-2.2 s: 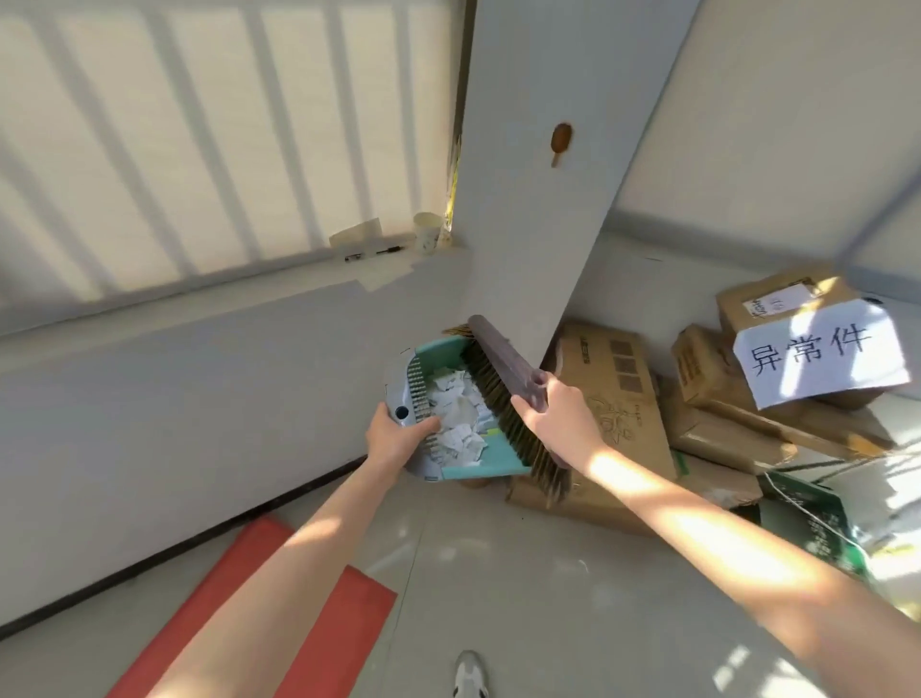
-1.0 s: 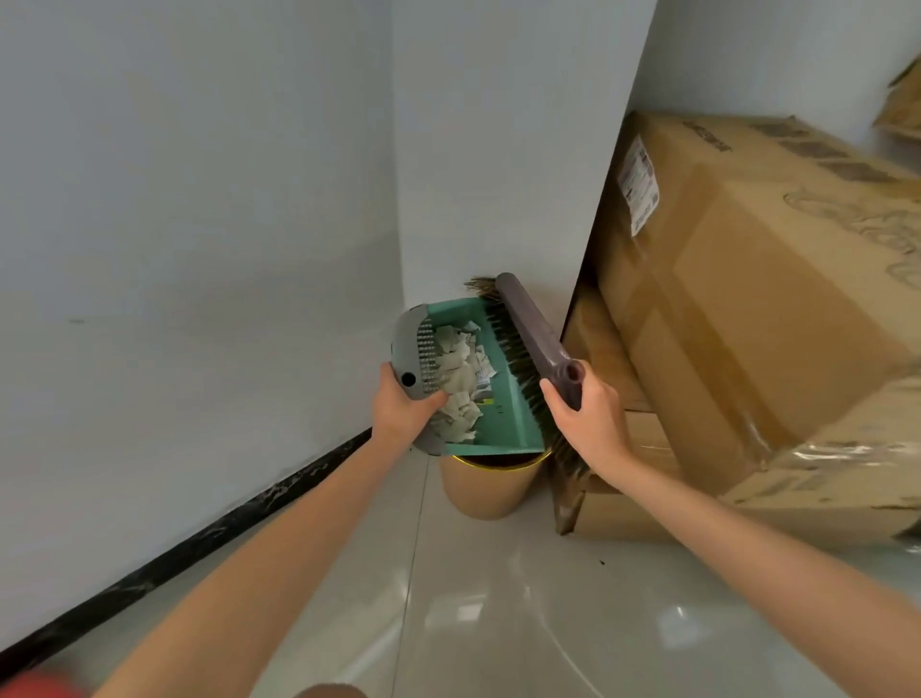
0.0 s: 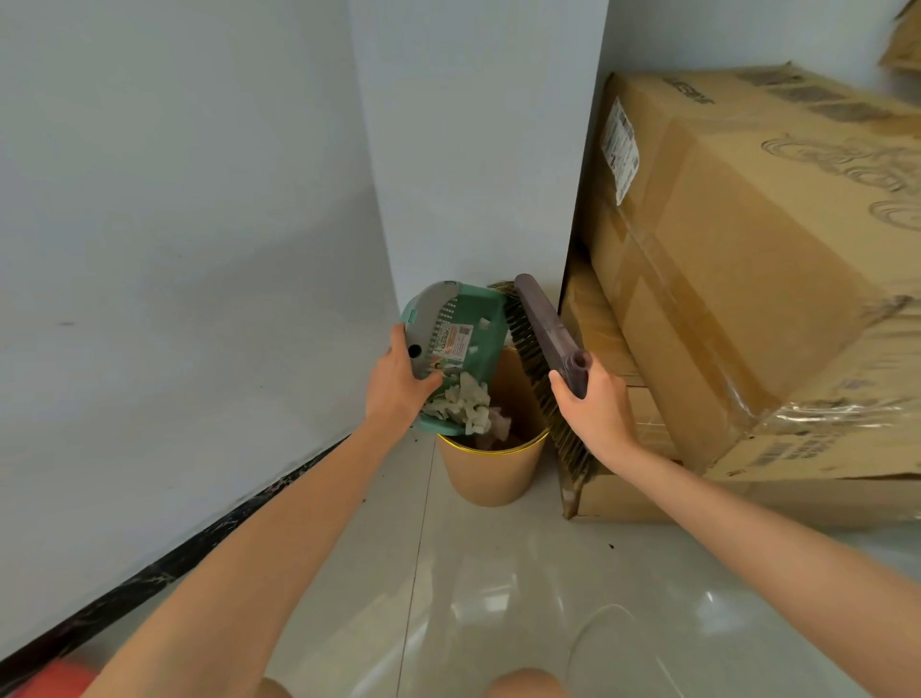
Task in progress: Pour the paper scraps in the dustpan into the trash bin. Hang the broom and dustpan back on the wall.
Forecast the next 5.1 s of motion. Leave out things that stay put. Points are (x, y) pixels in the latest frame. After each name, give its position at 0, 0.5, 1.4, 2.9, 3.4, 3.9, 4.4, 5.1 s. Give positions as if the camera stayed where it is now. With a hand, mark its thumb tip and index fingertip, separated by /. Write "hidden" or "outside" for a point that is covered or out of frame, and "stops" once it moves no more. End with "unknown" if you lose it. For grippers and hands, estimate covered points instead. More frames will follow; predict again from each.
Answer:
green dustpan with grey comb: (455, 354) (459, 344) (485, 361) (430, 182) (452, 297) (493, 303) (474, 322) (416, 2)
purple-brown broom head: (547, 360) (551, 362) (572, 399) (515, 151) (581, 345) (540, 381) (525, 395) (692, 47)
white paper scraps: (463, 406) (464, 417) (490, 449) stops
left hand: (442, 375)/(412, 335) (443, 363)/(419, 318) (459, 378)/(445, 332) (390, 198)/(331, 178) (428, 324)/(388, 299) (448, 330)/(425, 295) (424, 346)/(405, 307) outside
right hand: (552, 373)/(563, 367) (553, 371)/(564, 366) (571, 397)/(586, 393) (535, 170)/(554, 170) (583, 347)/(594, 334) (542, 374)/(547, 362) (514, 386)/(522, 366) (640, 11)/(670, 11)

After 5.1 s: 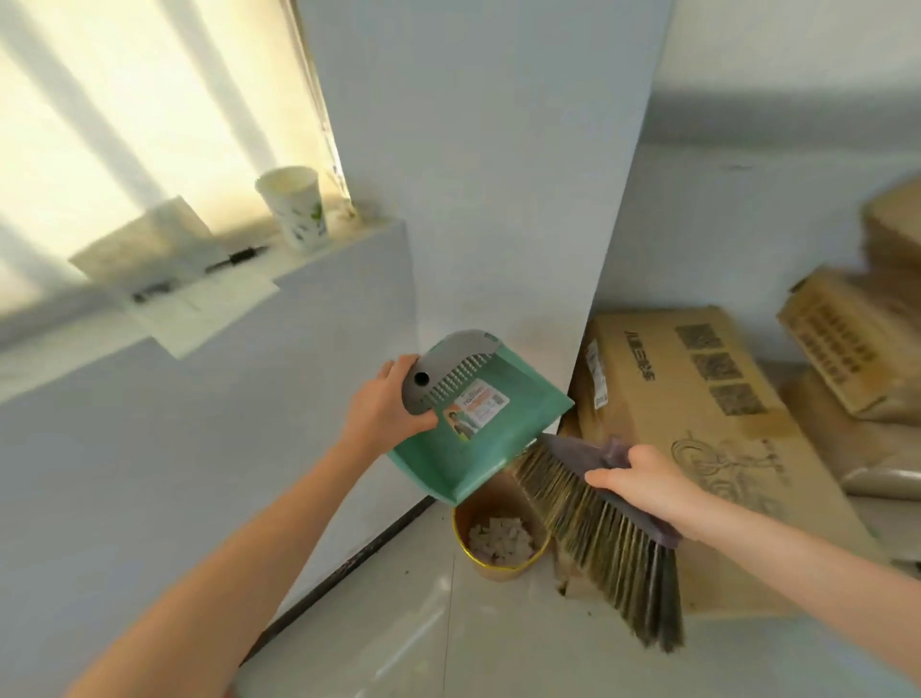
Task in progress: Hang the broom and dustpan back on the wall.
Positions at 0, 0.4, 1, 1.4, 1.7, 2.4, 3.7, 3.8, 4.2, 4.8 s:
green dustpan with grey comb: (475, 413) (522, 200) outside outside outside outside outside stops
purple-brown broom head: (607, 521) (883, 368) (844, 62) (699, 75) (661, 58) (633, 94) outside outside outside outside
left hand: (436, 415)/(421, 364) (447, 181)/(411, 92) outside outside outside outside outside outside outside outside
right hand: (588, 480)/(601, 485) (867, 312)/(821, 284) outside (693, 27)/(654, 11) (684, 7)/outside (661, 47)/(640, 38) outside outside outside outside

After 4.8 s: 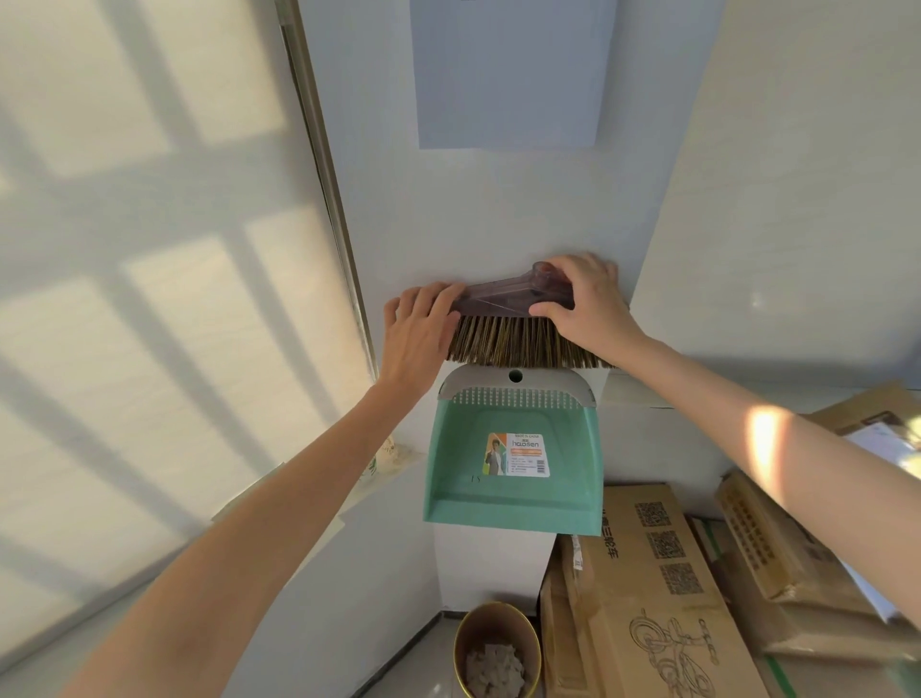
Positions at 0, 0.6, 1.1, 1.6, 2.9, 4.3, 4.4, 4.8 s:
purple-brown broom head: (507, 314) (509, 324) (505, 328) (507, 330) (520, 317) (528, 321) (524, 318) (529, 300)
left hand: (449, 311)/(453, 290) (450, 317)/(448, 295) (452, 323)/(450, 298) (448, 324)/(445, 298) (456, 315)/(453, 289) (449, 323)/(440, 302) (446, 319)/(440, 295) (476, 415)/(450, 361)
right hand: (531, 305)/(542, 267) (524, 317)/(538, 274) (526, 319)/(538, 278) (527, 333)/(539, 278) (558, 322)/(567, 271) (558, 335)/(552, 258) (555, 327)/(550, 255) (564, 310)/(570, 240)

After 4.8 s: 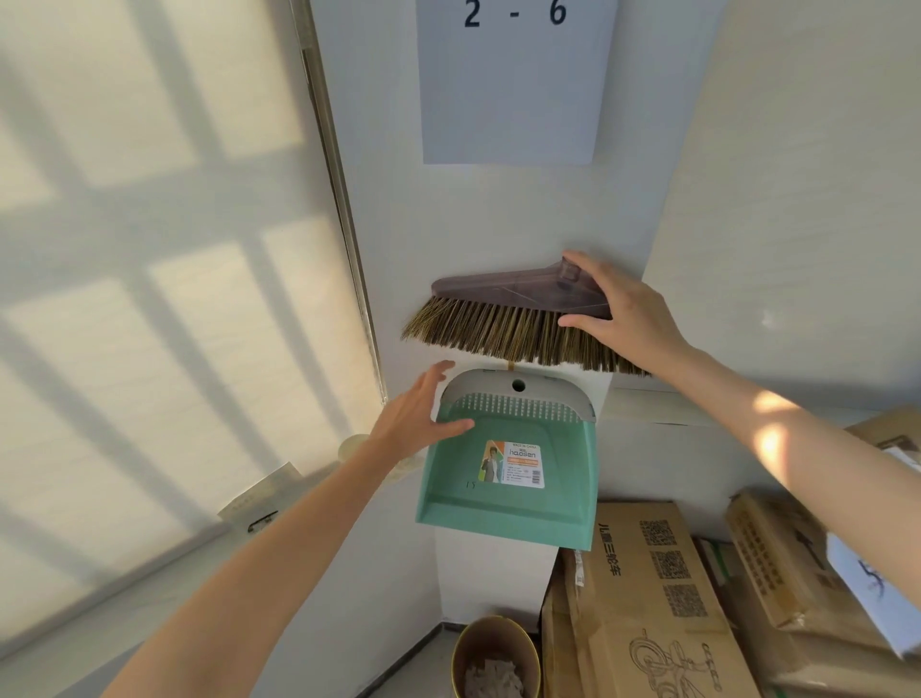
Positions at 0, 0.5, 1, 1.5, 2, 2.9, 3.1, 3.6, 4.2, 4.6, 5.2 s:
green dustpan with grey comb: (509, 461) (508, 457) (506, 462) (472, 496) (506, 464) (516, 463) stops
purple-brown broom head: (527, 309) (518, 317) (513, 325) (513, 350) (518, 299) (511, 329) (510, 330) (510, 331) (509, 332) (504, 335) (519, 330)
left hand: (474, 421)/(452, 367) (453, 405)/(452, 376) (454, 403)/(453, 372) (449, 432)/(443, 426) (458, 406)/(455, 405) (460, 408)/(457, 404) (461, 407)/(453, 404) (463, 412)/(451, 407) (479, 418)/(452, 400) (477, 415)/(452, 404) (454, 411)/(451, 408)
right hand: (561, 321)/(568, 253) (554, 330)/(561, 264) (545, 336)/(548, 268) (539, 356)/(536, 299) (552, 311)/(566, 246) (543, 338)/(555, 273) (542, 340)/(562, 293) (548, 332)/(566, 289) (548, 330)/(567, 290) (541, 334)/(559, 297) (557, 332)/(581, 299)

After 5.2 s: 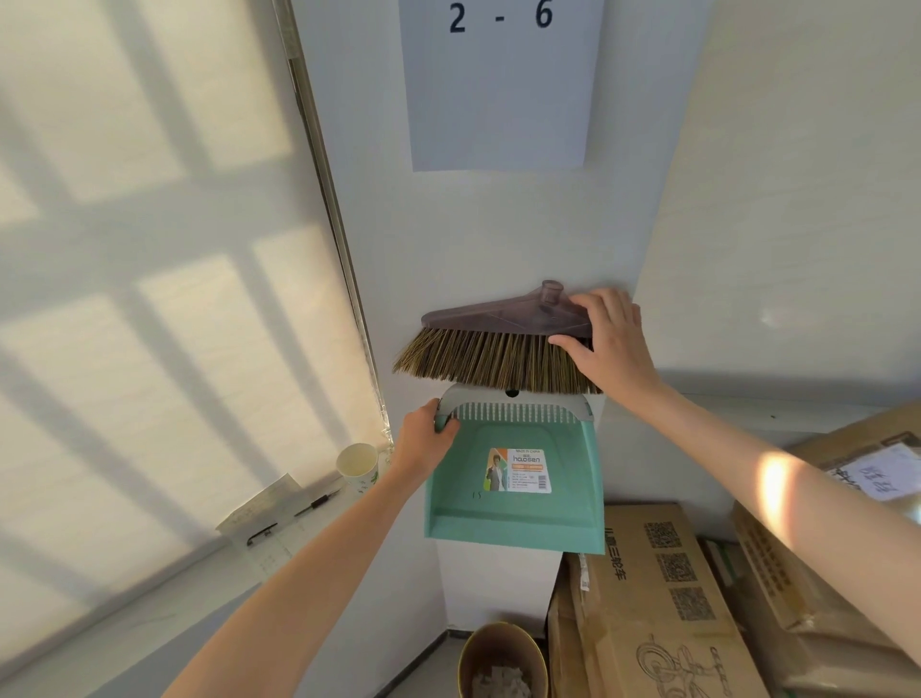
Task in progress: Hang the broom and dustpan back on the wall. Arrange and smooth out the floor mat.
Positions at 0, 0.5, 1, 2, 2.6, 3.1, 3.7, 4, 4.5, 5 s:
left hand: (452, 419)/(449, 416) (456, 418)/(447, 413) (461, 423)/(445, 416) (461, 425)/(426, 412) (438, 388)/(395, 341) (465, 399)/(422, 344) (339, 503)/(264, 446) outside/(0, 686) unknown
right hand: (554, 337)/(577, 303) (548, 338)/(568, 300) (544, 336)/(561, 294) (545, 340)/(567, 294) (523, 361)/(549, 275) (517, 370)/(529, 287) (386, 496)/(381, 386) outside/(214, 564) unknown

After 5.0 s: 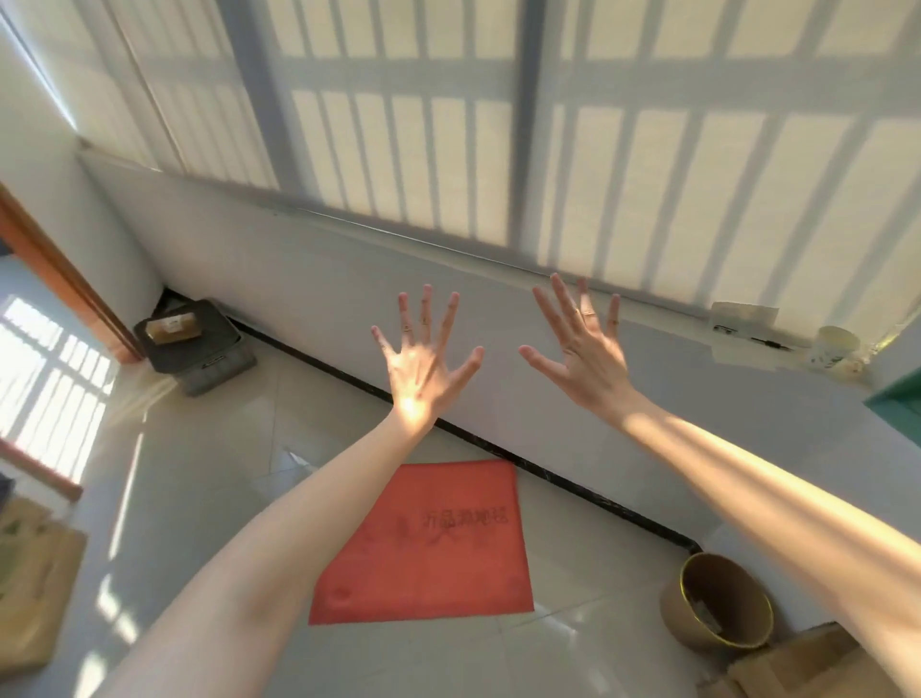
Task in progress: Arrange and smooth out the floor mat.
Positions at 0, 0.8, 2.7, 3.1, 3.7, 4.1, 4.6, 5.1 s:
red floor mat: (429, 544) (429, 544) (429, 544) (429, 544) (421, 544) (394, 544) (382, 532) (378, 531)
left hand: (478, 348)/(448, 295) (377, 385)/(354, 345) (390, 558)/(383, 538) (341, 563)/(322, 556) (320, 542)/(320, 540) (294, 555)/(292, 554) (276, 557)/(274, 559) (359, 553)/(351, 536)
right hand: (523, 349)/(539, 289) (419, 376)/(428, 329) (445, 551)/(457, 534) unknown

